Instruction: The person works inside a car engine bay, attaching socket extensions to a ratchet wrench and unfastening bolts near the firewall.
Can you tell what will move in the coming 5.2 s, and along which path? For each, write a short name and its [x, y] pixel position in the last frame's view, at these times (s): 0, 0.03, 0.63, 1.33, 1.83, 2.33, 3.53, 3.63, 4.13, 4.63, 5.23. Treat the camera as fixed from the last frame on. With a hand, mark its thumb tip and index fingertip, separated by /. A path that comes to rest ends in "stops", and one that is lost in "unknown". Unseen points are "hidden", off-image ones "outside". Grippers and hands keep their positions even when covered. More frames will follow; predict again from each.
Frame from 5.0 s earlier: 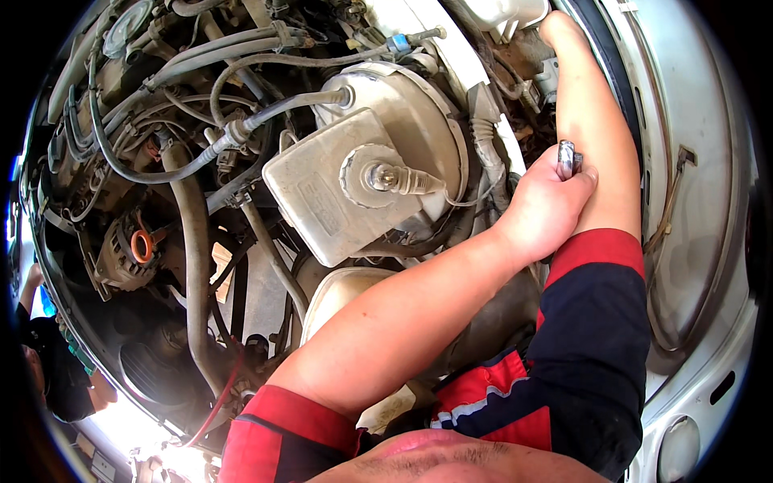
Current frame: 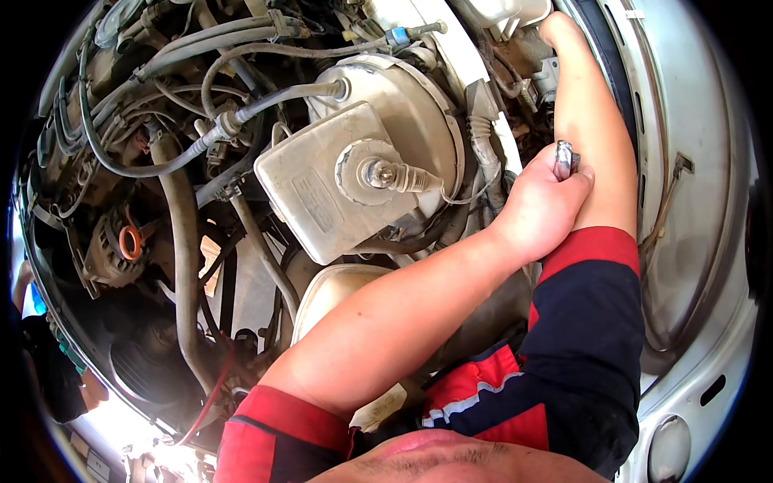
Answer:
ratchet wrench with dark handle: [563, 168] [563, 168] [576, 194] [538, 138] [542, 201] [547, 203] [562, 166] [567, 170] [572, 147] [571, 145] [567, 142]
chrome socket extension bar: hidden hidden hidden hidden [562, 158] [582, 168] hidden hidden hidden hidden hidden
left hand: [588, 170]/[581, 179] [588, 170]/[581, 179] [606, 211]/[591, 222] [561, 133]/[565, 160] [542, 111]/[584, 150] [559, 125]/[577, 165] [596, 173]/[587, 182] [597, 175]/[585, 176] [594, 150]/[578, 147] [591, 150]/[572, 148] [587, 143]/[565, 146]
right hand: [552, 31]/[550, 27] [552, 31]/[550, 28] [548, 34]/[537, 23] [542, 193]/[557, 156] [564, 177]/[574, 144] [575, 174]/[579, 160] [542, 24]/[541, 23] [543, 22]/[542, 24] [554, 21]/[555, 21] [553, 16]/[557, 17] [557, 14]/[560, 14]

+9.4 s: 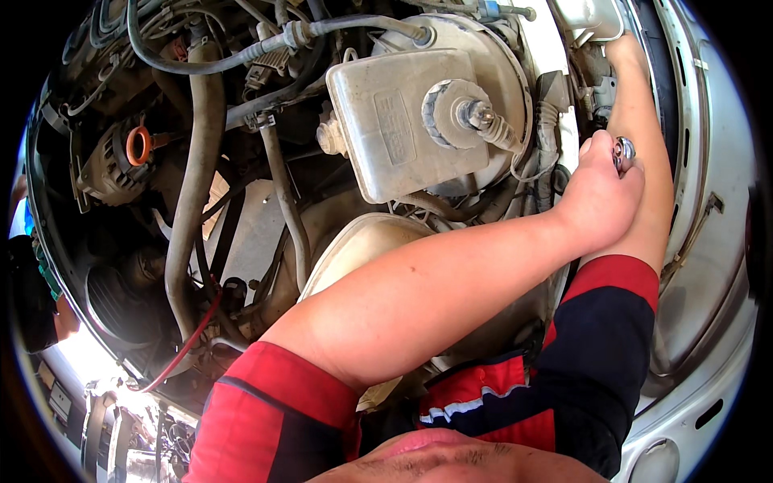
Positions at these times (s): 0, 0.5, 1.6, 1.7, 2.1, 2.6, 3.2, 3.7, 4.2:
ratchet wrench with dark handle: [622, 159] [622, 159] [619, 157] [619, 157] [623, 171] [609, 183] [588, 180] [582, 175] [588, 178]
left hand: [634, 162]/[616, 161] [632, 167]/[615, 160] [633, 168]/[614, 164] [632, 168]/[613, 164] [639, 178]/[618, 176] [624, 176]/[615, 200] [619, 158]/[637, 192] [612, 156]/[632, 193] [620, 160]/[636, 194]
right hand: [612, 38]/[617, 36] [611, 40]/[617, 37] [610, 44]/[615, 51] [609, 45]/[614, 52] [606, 46]/[607, 50] [603, 44]/[604, 47] [600, 40]/[602, 44] [604, 40]/[604, 41] [611, 44]/[609, 45]

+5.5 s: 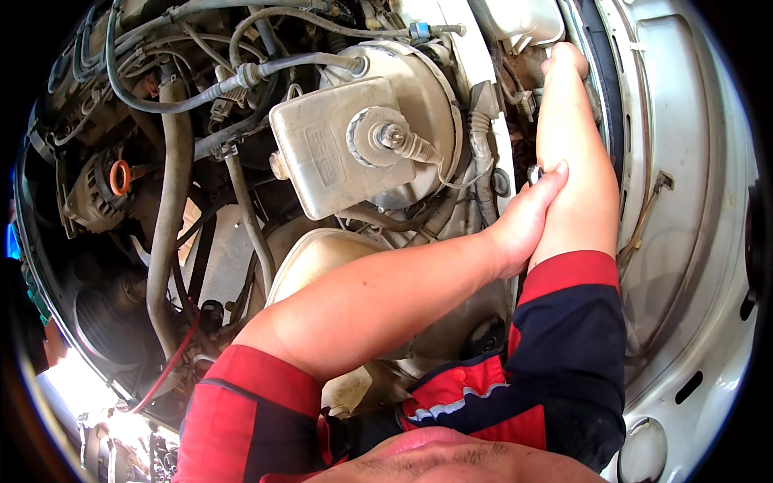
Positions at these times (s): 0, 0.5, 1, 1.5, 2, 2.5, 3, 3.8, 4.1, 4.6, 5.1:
left hand: [560, 160]/[577, 186] [563, 165]/[577, 186] [567, 172]/[573, 190] stops

